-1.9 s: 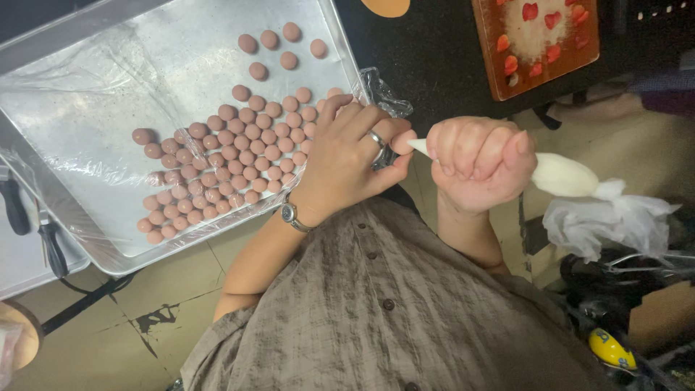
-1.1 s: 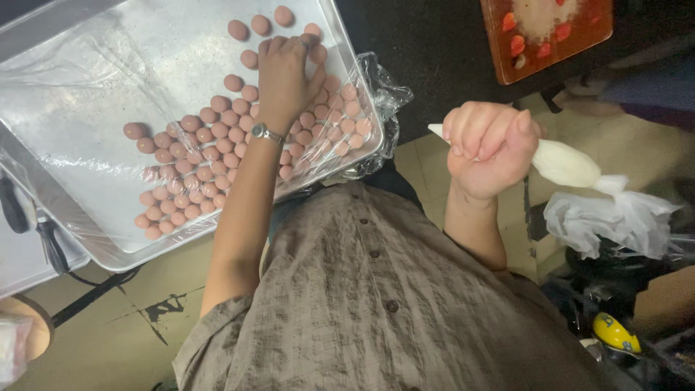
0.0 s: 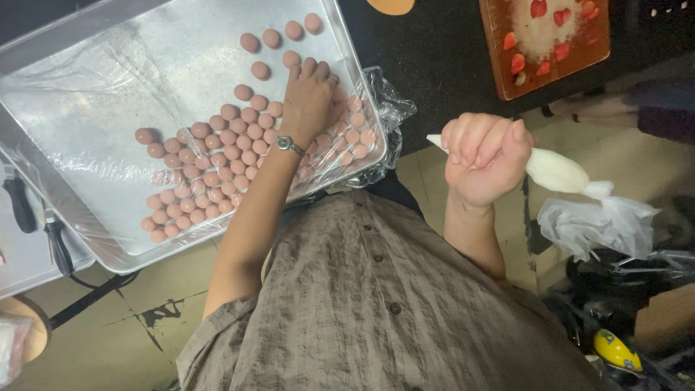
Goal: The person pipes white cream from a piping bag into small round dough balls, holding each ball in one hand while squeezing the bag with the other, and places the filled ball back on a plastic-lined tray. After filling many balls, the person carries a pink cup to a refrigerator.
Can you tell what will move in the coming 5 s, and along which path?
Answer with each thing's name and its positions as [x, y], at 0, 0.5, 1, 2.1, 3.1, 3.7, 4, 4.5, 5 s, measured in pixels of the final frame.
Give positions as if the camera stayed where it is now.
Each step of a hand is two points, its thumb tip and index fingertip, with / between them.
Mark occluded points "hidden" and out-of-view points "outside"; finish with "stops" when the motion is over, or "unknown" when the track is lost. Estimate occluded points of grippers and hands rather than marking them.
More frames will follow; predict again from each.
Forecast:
piping bag of white cream: [523, 162] [532, 164] [532, 179] [544, 176] [536, 170] [526, 171] [532, 169] [552, 160] [562, 189]
pink dough ball: [338, 96] [363, 98] [408, 149] [327, 58] [333, 51] stops
pink dough ball: hidden hidden hidden hidden [309, 94] [306, 93] [326, 93] [432, 143] [436, 145]
left hand: [335, 100]/[330, 91] [366, 109]/[363, 89] [413, 161]/[402, 140] [333, 64]/[320, 47] [308, 108]/[306, 92] [304, 96]/[307, 90] [331, 98]/[326, 86] [436, 153]/[430, 132] [437, 149]/[435, 135]
right hand: [524, 126]/[488, 165] [550, 128]/[502, 166] [545, 151]/[492, 189] [551, 140]/[503, 178] [542, 135]/[497, 174] [532, 134]/[491, 174] [547, 130]/[501, 173] [565, 126]/[512, 169] [561, 161]/[511, 191]

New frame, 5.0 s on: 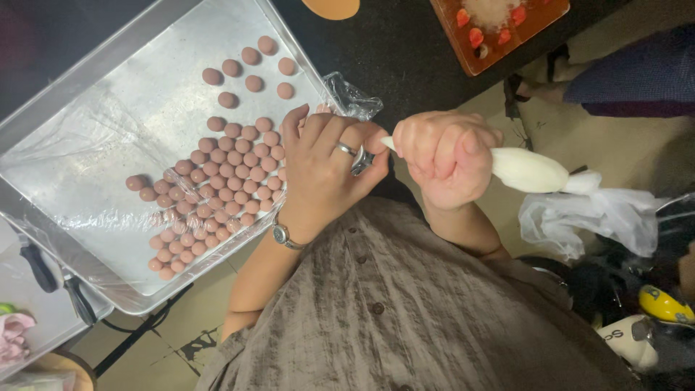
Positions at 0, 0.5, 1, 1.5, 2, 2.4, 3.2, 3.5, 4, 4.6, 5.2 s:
piping bag of white cream: [492, 163] [512, 151] [492, 148] [491, 150] [482, 153] [484, 150] [475, 157] [464, 171] [485, 158] [481, 153] [477, 150]
pink dough ball: [376, 141] [227, 105] [194, 98] [191, 92] stops
pink dough ball: hidden hidden hidden [262, 127] [260, 121] [262, 117] [359, 152] [361, 148] [261, 118] [174, 111] [173, 105]
pink dough ball: hidden hidden hidden hidden hidden hidden hidden hidden hidden [211, 124] [225, 112]
left hand: [381, 144]/[370, 132] [237, 111]/[218, 100] [197, 95]/[177, 84] [239, 139]/[230, 133] [255, 131]/[261, 123] [264, 126]/[259, 109] [364, 164]/[351, 144] [365, 159]/[351, 143] [270, 129]/[254, 112] [178, 112]/[159, 103] [234, 122]/[219, 110]
right hand: [478, 137]/[452, 173] [519, 114]/[477, 157] [498, 112]/[460, 158] [496, 113]/[461, 155] [485, 117]/[454, 157] [483, 114]/[451, 157] [475, 125]/[443, 170] [448, 149]/[430, 181] [487, 126]/[453, 162] [483, 117]/[451, 156] [479, 113]/[447, 156]

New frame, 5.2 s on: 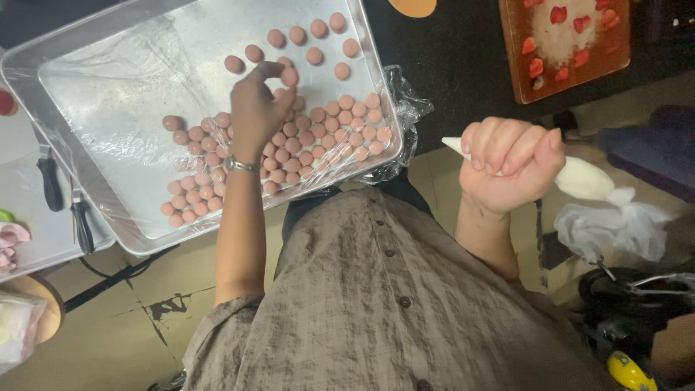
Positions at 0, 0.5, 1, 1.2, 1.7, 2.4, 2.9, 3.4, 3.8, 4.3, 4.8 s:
piping bag of white cream: [548, 169] [551, 159] [546, 180] [541, 180] [557, 170] [548, 161] [557, 157] [558, 149] [566, 146] [585, 134] [592, 170]
pink dough ball: [289, 76] [429, 139] [428, 139] [427, 136] [283, 78] [266, 70] [269, 67] stops
pink dough ball: hidden hidden hidden hidden hidden hidden hidden hidden [306, 84] [393, 94] [503, 140]
left hand: [295, 88]/[283, 73] [434, 150]/[429, 127] [428, 148]/[428, 128] [426, 146]/[425, 126] [288, 78]/[272, 70] [278, 82]/[263, 78] [292, 89]/[280, 83] [298, 89]/[282, 76] [302, 88]/[285, 74] [372, 104]/[357, 82] [461, 157]/[463, 130]
right hand: [562, 133]/[513, 169] [571, 124]/[516, 169] [545, 149]/[501, 184] [533, 150]/[493, 185] [571, 134]/[519, 171] [545, 125]/[507, 166] [554, 119]/[514, 162] [553, 110]/[515, 156] [562, 109]/[522, 156] [579, 102]/[536, 152] [613, 139]/[550, 182]

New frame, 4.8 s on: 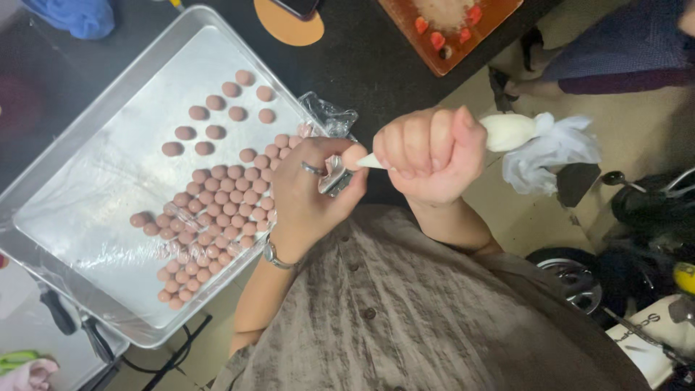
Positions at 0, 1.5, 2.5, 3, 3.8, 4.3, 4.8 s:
piping bag of white cream: [467, 141] [478, 134] [455, 117] [456, 124] [436, 131] [443, 138] [435, 156]
pink dough ball: [354, 156] [233, 142] [184, 162] stops
pink dough ball: hidden hidden [252, 156] [247, 156] [308, 154] [316, 167] [304, 168]
left hand: [364, 170]/[348, 149] [239, 146]/[220, 146] [193, 157]/[177, 156] [237, 165]/[242, 149] [329, 160]/[306, 144] [341, 167]/[321, 154] [339, 165]/[317, 152]
right hand: [466, 109]/[443, 164] [462, 111]/[442, 157] [457, 71]/[438, 129] [457, 80]/[439, 138] [444, 86]/[421, 152] [439, 103]/[420, 157] [425, 126]/[410, 170]

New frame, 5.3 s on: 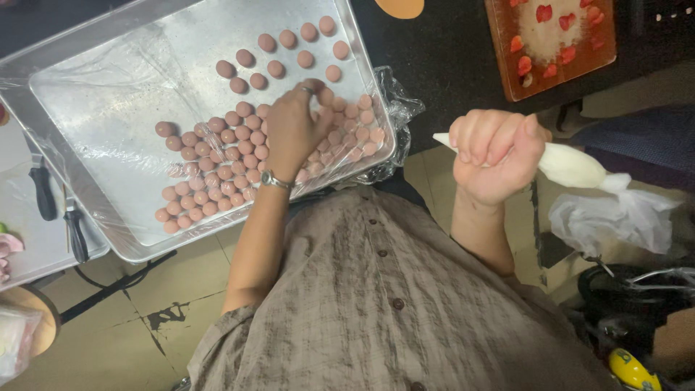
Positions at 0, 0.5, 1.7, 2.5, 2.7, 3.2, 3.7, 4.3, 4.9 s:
piping bag of white cream: [536, 159] [541, 159] [525, 160] [528, 150] [528, 153] [535, 171] [526, 178] [533, 170] [536, 174]
pink dough ball: [325, 97] [288, 71] stops
pink dough ball: hidden hidden [337, 103] [415, 136] [421, 143] [423, 143] [422, 141] [344, 71] [347, 75]
left hand: [332, 107]/[321, 88] [290, 70]/[283, 61] [336, 113]/[331, 101] [416, 148]/[409, 126] [422, 154]/[416, 133] [421, 152]/[417, 135] [420, 151]/[416, 135] [345, 73]/[337, 57] [353, 108]/[349, 99]
right hand: [539, 119]/[498, 163] [548, 117]/[505, 161] [532, 122]/[492, 167] [556, 110]/[505, 163] [550, 115]/[500, 167] [537, 138]/[496, 176] [515, 143]/[486, 180] [537, 133]/[498, 172] [551, 138]/[507, 175]

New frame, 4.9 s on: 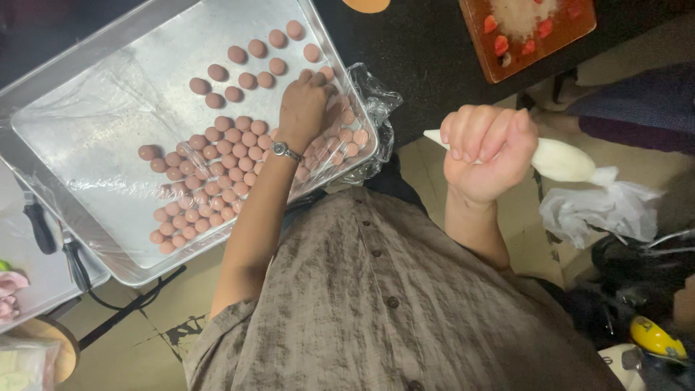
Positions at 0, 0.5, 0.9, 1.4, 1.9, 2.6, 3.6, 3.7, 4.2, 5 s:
piping bag of white cream: [526, 153] [549, 179] [531, 154] [521, 126] [526, 142] [524, 159] [530, 138] [532, 139] [528, 135] [501, 128]
pink dough ball: hidden [331, 94] [335, 95] [399, 123] [403, 128] [406, 127] [291, 81] stops
pink dough ball: hidden hidden hidden hidden hidden hidden hidden hidden [303, 105] [389, 136]
left hand: [337, 107]/[332, 98] [336, 103]/[330, 101] [336, 107]/[329, 89] [407, 138]/[394, 113] [406, 139]/[397, 118] [409, 140]/[402, 117] [293, 83]/[285, 67] [291, 83]/[284, 69] [291, 118]/[299, 106] [397, 150]/[384, 128]
right hand: [536, 114]/[496, 158] [568, 156]/[509, 183] [537, 118]/[493, 158] [539, 83]/[491, 147] [522, 105]/[485, 156] [505, 124]/[480, 168] [531, 94]/[494, 149] [534, 97]/[494, 149] [529, 95]/[493, 146] [512, 86]/[478, 146]

